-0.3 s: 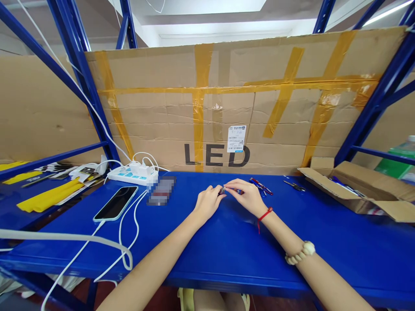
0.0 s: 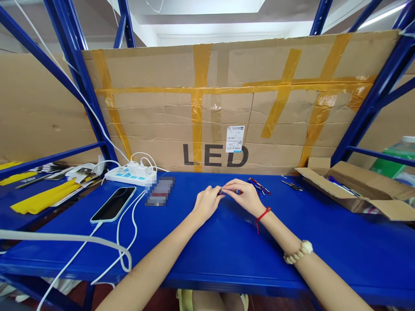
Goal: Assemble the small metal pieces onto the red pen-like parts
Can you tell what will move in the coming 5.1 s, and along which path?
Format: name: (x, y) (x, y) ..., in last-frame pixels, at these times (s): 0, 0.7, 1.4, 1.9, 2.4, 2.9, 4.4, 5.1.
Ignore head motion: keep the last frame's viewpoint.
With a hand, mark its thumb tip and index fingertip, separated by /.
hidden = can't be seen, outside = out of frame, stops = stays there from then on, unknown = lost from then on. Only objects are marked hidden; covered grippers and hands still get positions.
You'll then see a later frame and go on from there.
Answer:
red pen-like part: (220, 193) (220, 193) (217, 187) (217, 189) (217, 190) (220, 189) (228, 195) (227, 194)
small metal piece: hidden (236, 192) hidden hidden (232, 194) (230, 186) (231, 194) (229, 193)
left hand: (223, 195)/(220, 193) (225, 195)/(221, 193) (222, 191)/(220, 182) (222, 191)/(219, 186) (222, 191)/(219, 186) (224, 192)/(222, 185) (227, 197)/(230, 194) (225, 196)/(228, 194)
right hand: (225, 190)/(222, 190) (237, 178)/(233, 177) (239, 193)/(236, 190) (238, 193)/(235, 192) (234, 194)/(234, 194) (231, 186)/(230, 186) (231, 194)/(232, 195) (229, 191)/(234, 202)

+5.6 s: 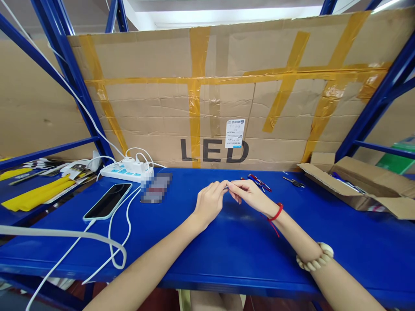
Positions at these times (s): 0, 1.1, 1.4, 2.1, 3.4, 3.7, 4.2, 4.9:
red pen-like part: (226, 187) (224, 186) (224, 189) (224, 193) (223, 186) (222, 187) (225, 196) (225, 194)
small metal piece: hidden (227, 185) (228, 188) (228, 192) (228, 183) (227, 186) (228, 195) (228, 195)
left hand: (225, 189)/(229, 183) (223, 188)/(227, 186) (225, 192)/(227, 192) (224, 195)/(224, 195) (222, 189)/(226, 187) (224, 190)/(226, 190) (226, 197)/(227, 199) (225, 196)/(226, 198)
right hand: (228, 185)/(235, 199) (230, 186)/(227, 184) (231, 188)/(229, 188) (229, 192)/(230, 193) (230, 184)/(229, 185) (229, 188)/(227, 183) (229, 196)/(229, 195) (227, 196)/(228, 196)

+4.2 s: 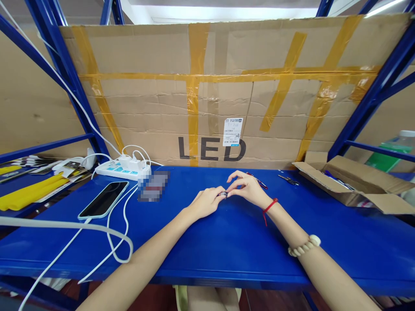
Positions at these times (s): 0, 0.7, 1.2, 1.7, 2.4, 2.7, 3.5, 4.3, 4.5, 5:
red pen-like part: (222, 194) (223, 192) (226, 189) (224, 190) (216, 185) (219, 189) (219, 193) (218, 184) (216, 183) (223, 188)
small metal piece: (226, 193) (226, 192) (229, 189) (226, 190) (223, 183) (224, 187) (225, 192) (225, 180) (222, 181) (228, 186)
left hand: (224, 194)/(225, 197) (223, 194)/(224, 196) (226, 192)/(228, 194) (222, 191)/(227, 191) (221, 186)/(225, 185) (222, 189)/(226, 192) (224, 194)/(222, 195) (222, 185)/(226, 183) (220, 182)/(224, 183) (229, 189)/(228, 195)
right hand: (227, 193)/(227, 192) (225, 193)/(226, 193) (228, 189)/(230, 189) (225, 192)/(227, 192) (226, 185)/(226, 180) (226, 189)/(225, 187) (226, 193)/(227, 192) (230, 178)/(228, 184) (234, 182)/(236, 184) (229, 188)/(227, 186)

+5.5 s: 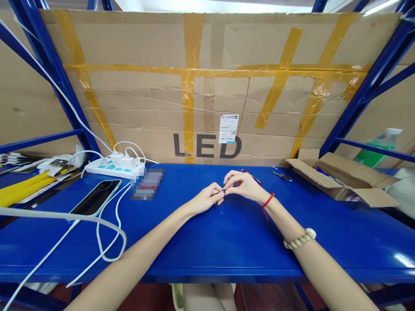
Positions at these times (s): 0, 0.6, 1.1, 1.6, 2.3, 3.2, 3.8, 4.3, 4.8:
left hand: (227, 193)/(222, 195) (223, 190)/(221, 191) (222, 187)/(224, 190) (222, 196)/(223, 194) (222, 194)/(220, 193) (223, 187)/(225, 188) (223, 189)/(224, 194) (219, 189)/(223, 187) (219, 187)/(226, 182)
right hand: (225, 192)/(224, 189) (221, 187)/(223, 188) (224, 184)/(224, 186) (224, 198)/(226, 197) (219, 188)/(225, 200) (224, 186)/(224, 182) (225, 187)/(226, 186) (221, 187)/(223, 188) (220, 187)/(221, 186)

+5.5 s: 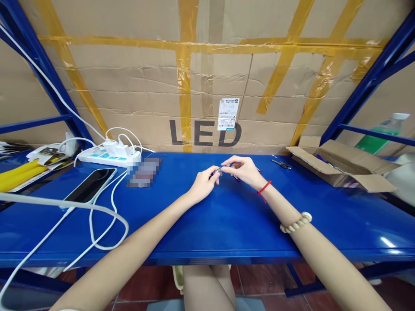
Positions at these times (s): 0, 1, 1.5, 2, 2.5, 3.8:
left hand: (220, 173)/(222, 177) (218, 178)/(218, 178) (218, 175)/(222, 176) (223, 177)/(223, 184) (222, 181)/(218, 182) (214, 171)/(217, 172)
right hand: (222, 169)/(222, 167) (219, 175)/(219, 177) (219, 173)/(220, 174) (223, 175)/(222, 172) (222, 180)/(223, 178) (221, 165)/(221, 167)

